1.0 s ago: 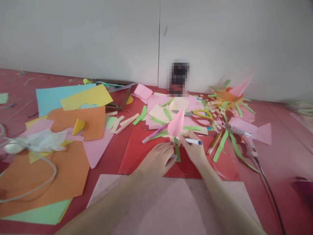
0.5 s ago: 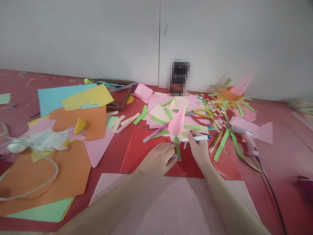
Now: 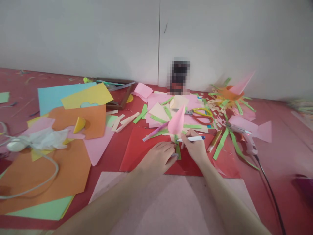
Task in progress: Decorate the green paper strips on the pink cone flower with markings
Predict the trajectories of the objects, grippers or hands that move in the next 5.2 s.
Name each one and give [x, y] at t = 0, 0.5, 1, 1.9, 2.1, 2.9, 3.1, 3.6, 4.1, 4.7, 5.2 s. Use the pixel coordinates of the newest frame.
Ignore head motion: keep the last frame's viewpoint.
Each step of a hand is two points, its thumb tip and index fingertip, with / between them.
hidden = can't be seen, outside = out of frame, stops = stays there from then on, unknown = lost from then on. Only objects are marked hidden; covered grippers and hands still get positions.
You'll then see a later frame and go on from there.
white marker with blue end: [193, 138] [194, 138] [193, 139] [198, 143] [197, 146] [195, 144] [195, 144] [195, 145] [196, 146] [194, 147] [198, 146]
left hand: [175, 157]/[175, 159] [176, 157]/[175, 159] [177, 159]/[175, 160] [181, 163]/[178, 163] [178, 166]/[179, 162] [177, 173]/[178, 167] [177, 172]/[178, 168] [178, 173]/[179, 166] [179, 179]/[180, 172] [179, 179]/[180, 172] [180, 183]/[182, 175]
right hand: [182, 135]/[186, 142] [183, 134]/[188, 142] [182, 136]/[188, 144] [189, 137]/[193, 146] [186, 140]/[189, 148] [184, 139]/[189, 148] [184, 139]/[188, 149] [184, 140]/[190, 150] [185, 141]/[191, 152] [184, 142]/[189, 152] [187, 141]/[193, 151]

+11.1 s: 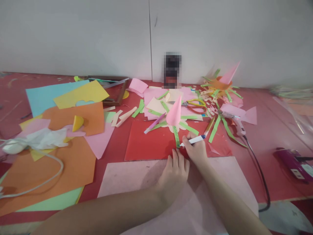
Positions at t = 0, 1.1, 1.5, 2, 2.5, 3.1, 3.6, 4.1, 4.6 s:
white marker with blue end: [194, 140] [193, 141] [194, 140] [194, 140] [193, 140] [193, 140] [200, 138] [207, 138] [192, 124]
translucent marker cap: hidden hidden hidden hidden hidden hidden hidden [183, 146] [173, 135]
left hand: [181, 166]/[182, 158] [182, 165]/[182, 158] [181, 166]/[182, 158] [182, 166]/[182, 158] [181, 166]/[182, 157] [182, 165]/[182, 157] [181, 165]/[182, 158] [182, 146]/[179, 149] [173, 137]/[174, 137]
right hand: [184, 137]/[188, 145] [184, 137]/[188, 145] [184, 136]/[189, 144] [185, 136]/[189, 144] [183, 138]/[189, 145] [183, 137]/[189, 145] [190, 132]/[193, 139] [204, 130]/[200, 126] [191, 127]/[190, 123]

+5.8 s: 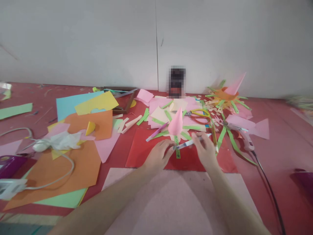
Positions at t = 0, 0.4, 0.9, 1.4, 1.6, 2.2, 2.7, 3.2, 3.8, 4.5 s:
white marker with blue end: [197, 140] [218, 134] [196, 136] [211, 132] [206, 132] [198, 134] [196, 135] [194, 136] [195, 137] [197, 135]
translucent marker cap: [181, 146] [206, 130] [183, 140] [200, 128] [192, 131] [185, 134] [182, 140] [181, 141] [182, 143] [185, 138]
left hand: [173, 147]/[176, 148] [168, 144]/[171, 146] [169, 146]/[172, 137] [169, 147]/[172, 139] stops
right hand: [195, 136]/[195, 140] [216, 131]/[214, 131] [190, 135]/[190, 133] [204, 135]/[208, 130] [204, 133]/[206, 131] [195, 135]/[196, 135] [192, 136]/[192, 135] [189, 136]/[192, 135] [191, 137]/[192, 137] [190, 136]/[195, 134]

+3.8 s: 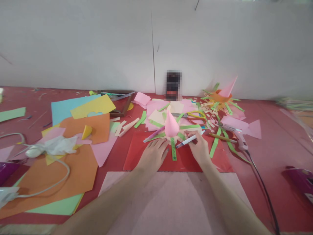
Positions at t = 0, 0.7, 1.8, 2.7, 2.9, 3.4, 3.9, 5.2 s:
white marker with blue end: [192, 138] [194, 136] [193, 137] [189, 138] [189, 138] [189, 139] [188, 139] [191, 152]
translucent marker cap: [179, 145] [182, 140] [183, 141] [177, 142] [177, 142] [176, 143] [176, 144] [191, 166]
pink-purple pen: [154, 134] [154, 133] [155, 134] [145, 127] [141, 124] [138, 123] stops
left hand: [166, 149]/[170, 143] [165, 148]/[169, 143] [167, 150]/[171, 140] [165, 148]/[166, 138] [164, 146]/[164, 137] [163, 144]/[165, 135] [159, 141]/[160, 133] [157, 141]/[163, 132]
right hand: [188, 139]/[189, 138] [187, 138]/[192, 136] [188, 137]/[192, 136] [186, 140]/[187, 138] [186, 141]/[187, 138] [185, 140]/[186, 139] [186, 142]/[186, 140] [182, 143]/[188, 148]

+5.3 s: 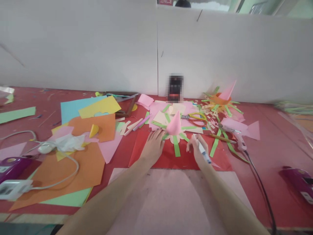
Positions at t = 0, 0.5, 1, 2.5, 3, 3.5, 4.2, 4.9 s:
white marker with blue end: [201, 148] [193, 133] [188, 135] [188, 136] [195, 132] [197, 133] [188, 135] [186, 137]
translucent marker cap: [207, 159] [208, 131] [201, 134] [201, 135] [210, 131] [210, 140] [188, 146] [184, 147]
left hand: [162, 140]/[166, 132] [178, 156]/[179, 146] [175, 156]/[178, 146] [174, 154]/[178, 147] [174, 153]/[178, 147] [173, 153]/[178, 145] [173, 153]/[177, 146] [173, 152]/[175, 143]
right hand: [193, 138]/[192, 144] [186, 128]/[187, 135] [178, 133]/[183, 138] [180, 134]/[183, 138] [188, 126]/[188, 133] [189, 126]/[189, 129] [184, 130]/[182, 130] [182, 132]/[180, 131]

